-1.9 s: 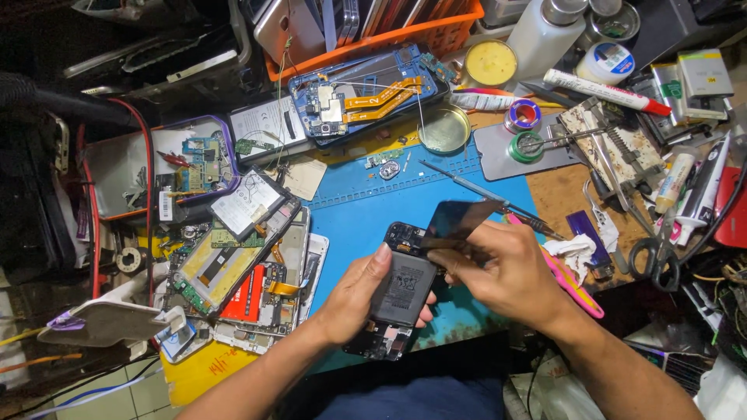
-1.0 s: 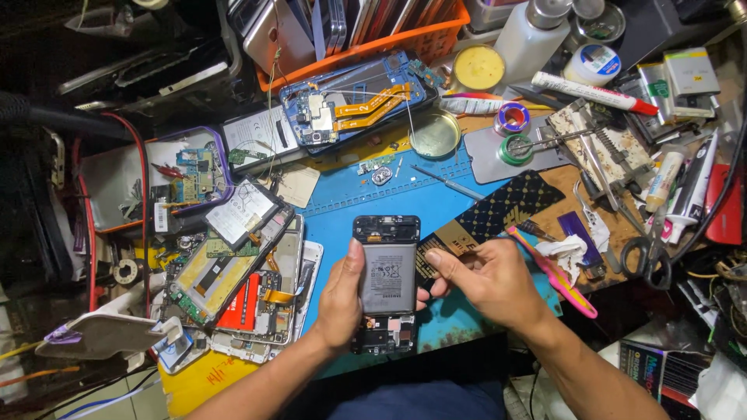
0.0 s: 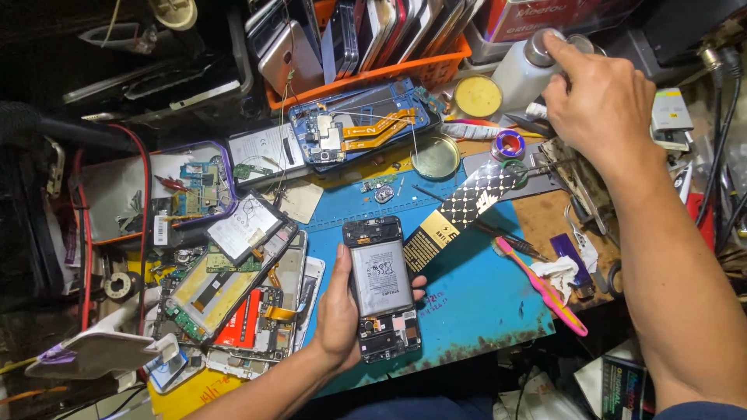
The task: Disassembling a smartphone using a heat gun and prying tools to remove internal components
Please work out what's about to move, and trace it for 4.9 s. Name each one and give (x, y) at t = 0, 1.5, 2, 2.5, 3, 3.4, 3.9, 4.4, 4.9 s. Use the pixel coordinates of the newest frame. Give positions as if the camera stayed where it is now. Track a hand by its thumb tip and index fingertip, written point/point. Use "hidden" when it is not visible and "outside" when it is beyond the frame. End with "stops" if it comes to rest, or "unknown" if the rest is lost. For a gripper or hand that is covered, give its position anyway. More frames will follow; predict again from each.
black and gold patterned plastic card: (462, 210) (462, 214) (465, 217) (464, 212) (483, 226) (467, 221) (479, 228) (469, 221) (487, 255)
left hand: (341, 249)/(404, 249) (347, 253)/(406, 249) (343, 249)/(399, 240) (344, 249)/(403, 246) (348, 257)/(409, 257) (349, 258)/(410, 260) (351, 263)/(412, 269) (354, 262)/(413, 270) (352, 261)/(406, 269)
right hand: (558, 80)/(545, 31) (561, 119)/(549, 79) (567, 78)/(547, 34) (439, 283)/(409, 247) (432, 269)/(454, 283) (425, 256)/(447, 278) (425, 261)/(428, 274) (421, 268)/(425, 281) (426, 282)/(426, 285)

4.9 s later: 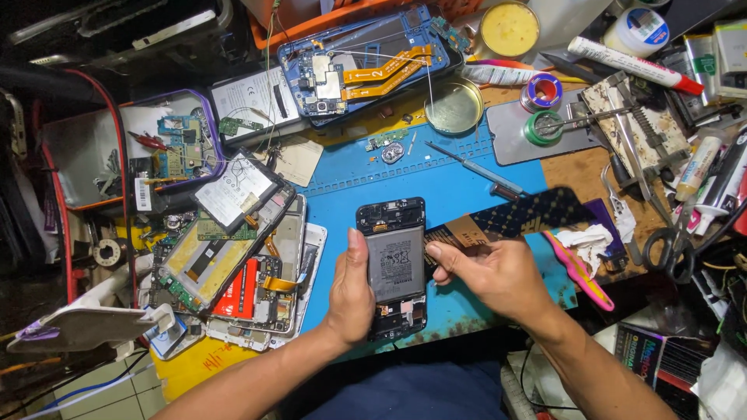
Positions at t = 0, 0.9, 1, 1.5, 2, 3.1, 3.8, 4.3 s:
black and gold patterned plastic card: (505, 224) (512, 247) (518, 249) (507, 236) (501, 225) (512, 225) (447, 269) (454, 246)
left hand: (353, 231)/(414, 238) (348, 230)/(413, 241) (350, 232)/(416, 241) (355, 234)/(420, 239) (361, 235)/(424, 242) (348, 229)/(419, 237) (371, 230)/(420, 258) (353, 219)/(404, 227)
right hand: (435, 253)/(434, 256) (437, 257)/(435, 292) (441, 259)/(439, 302) (437, 238)/(467, 259) (433, 236)/(435, 244) (505, 239)/(558, 223) (433, 257)/(445, 260) (455, 243)/(469, 228)

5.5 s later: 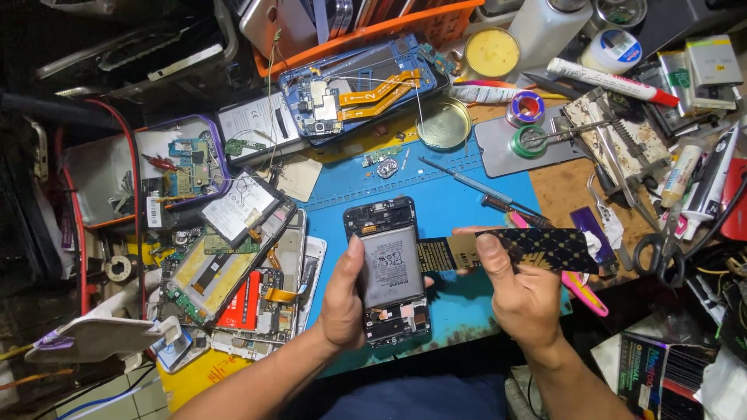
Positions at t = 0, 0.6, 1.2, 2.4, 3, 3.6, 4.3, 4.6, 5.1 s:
opened black smartphone with gray battery: (390, 271) (400, 281) (394, 276) (405, 294) (404, 293) (395, 284) (399, 280) (393, 287) (396, 291)
black and gold patterned plastic card: (510, 250) (538, 243) (453, 247) (447, 261) (452, 279) (431, 276) (436, 265) (429, 278) (441, 275)
left hand: (355, 240)/(409, 236) (358, 246)/(424, 249) (347, 243)/(428, 248) (372, 259)/(440, 264) (371, 247)/(435, 263) (353, 243)/(404, 258) (351, 243)/(417, 241) (348, 247)/(414, 257) (354, 243)/(428, 263)
right hand: (479, 241)/(459, 240) (516, 221)/(500, 225) (465, 257)/(459, 247) (451, 264)/(465, 265) (442, 269)/(462, 279) (429, 273)/(448, 293) (435, 263)/(457, 282) (428, 274)/(450, 290) (448, 285)/(481, 287)

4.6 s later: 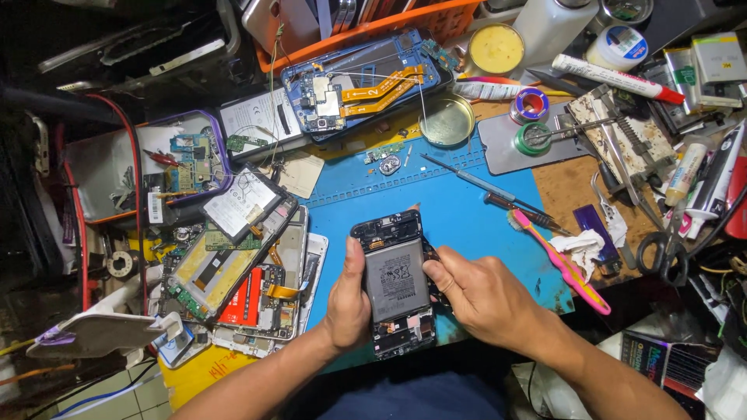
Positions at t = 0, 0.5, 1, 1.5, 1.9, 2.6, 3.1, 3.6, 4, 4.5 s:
opened black smartphone with gray battery: (396, 283) (399, 287) (405, 292) (407, 296) (405, 294) (404, 291) (404, 289) (405, 292) (407, 293) (399, 294)
black and gold patterned plastic card: (432, 274) (444, 271) (447, 267) (446, 274) (441, 282) (444, 287) (444, 276) (441, 267) (444, 269) (439, 289)
left hand: (350, 242)/(417, 253) (356, 239)/(431, 259) (373, 245)/(441, 268) (375, 246)/(440, 269) (368, 245)/(430, 237) (359, 244)/(429, 247) (363, 243)/(434, 263) (365, 245)/(438, 267) (364, 246)/(437, 264) (358, 244)/(411, 247)
right hand: (431, 270)/(452, 287) (451, 281)/(484, 283) (456, 269)/(481, 270) (446, 276)/(473, 285) (440, 281)/(467, 295) (448, 289)/(466, 307) (450, 276)/(462, 284) (447, 271)/(453, 273) (444, 272)/(461, 276) (438, 282)/(467, 298)

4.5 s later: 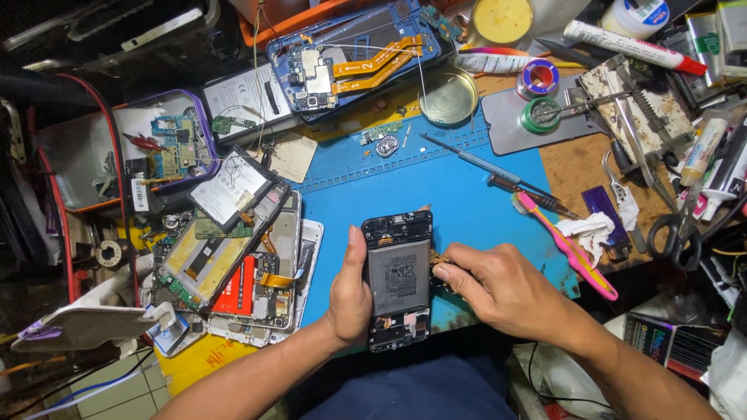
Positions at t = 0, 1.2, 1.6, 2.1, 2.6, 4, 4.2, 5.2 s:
opened black smartphone with gray battery: (398, 281) (397, 283) (397, 279) (389, 272) (379, 261) (385, 245) (384, 244) (375, 242)
black and gold patterned plastic card: (440, 276) (442, 283) (441, 277) (430, 273) (436, 288) (444, 289) (442, 288) (433, 291)
left hand: (354, 230)/(411, 233) (355, 226)/(416, 231) (361, 230)/(411, 232) (341, 221)/(410, 229) (316, 217)/(402, 196) (319, 201)/(417, 203) (318, 201)/(421, 207) (304, 204)/(406, 203)
right hand: (439, 270)/(469, 286) (443, 283)/(472, 284) (440, 271)/(460, 283) (428, 276)/(451, 288) (435, 272)/(451, 287) (438, 252)/(455, 279) (435, 255)/(432, 259) (428, 252)/(420, 255)

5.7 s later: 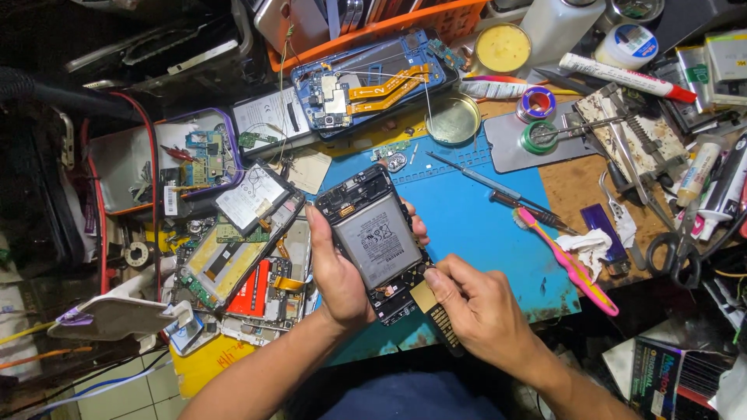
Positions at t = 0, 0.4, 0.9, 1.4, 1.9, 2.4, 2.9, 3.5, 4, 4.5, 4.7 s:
opened black smartphone with gray battery: (377, 245) (379, 246) (397, 255) (410, 271) (414, 273) (404, 267) (423, 243) (423, 247) (396, 284) (411, 272) (394, 281)
black and gold patterned plastic card: (432, 306) (435, 305) (460, 279) (478, 276) (458, 267) (447, 284) (468, 265) (473, 263) (440, 279) (452, 261) (435, 268)
left hand: (305, 213)/(405, 209) (307, 210)/(413, 211) (339, 206)/(427, 216) (367, 220)/(440, 240) (380, 212)/(448, 239) (363, 210)/(430, 226) (389, 207)/(378, 163) (416, 225)/(408, 187) (334, 229)/(421, 186) (383, 225)/(441, 226) (329, 219)/(422, 203)
right hand: (432, 277)/(438, 296) (434, 279)/(441, 293) (463, 267)/(471, 270) (465, 265)/(485, 270) (460, 254)/(472, 272) (444, 269)/(456, 292) (465, 267)/(483, 270) (476, 260)/(496, 260) (441, 281)/(432, 267) (452, 265)/(469, 266) (436, 267)/(459, 273)

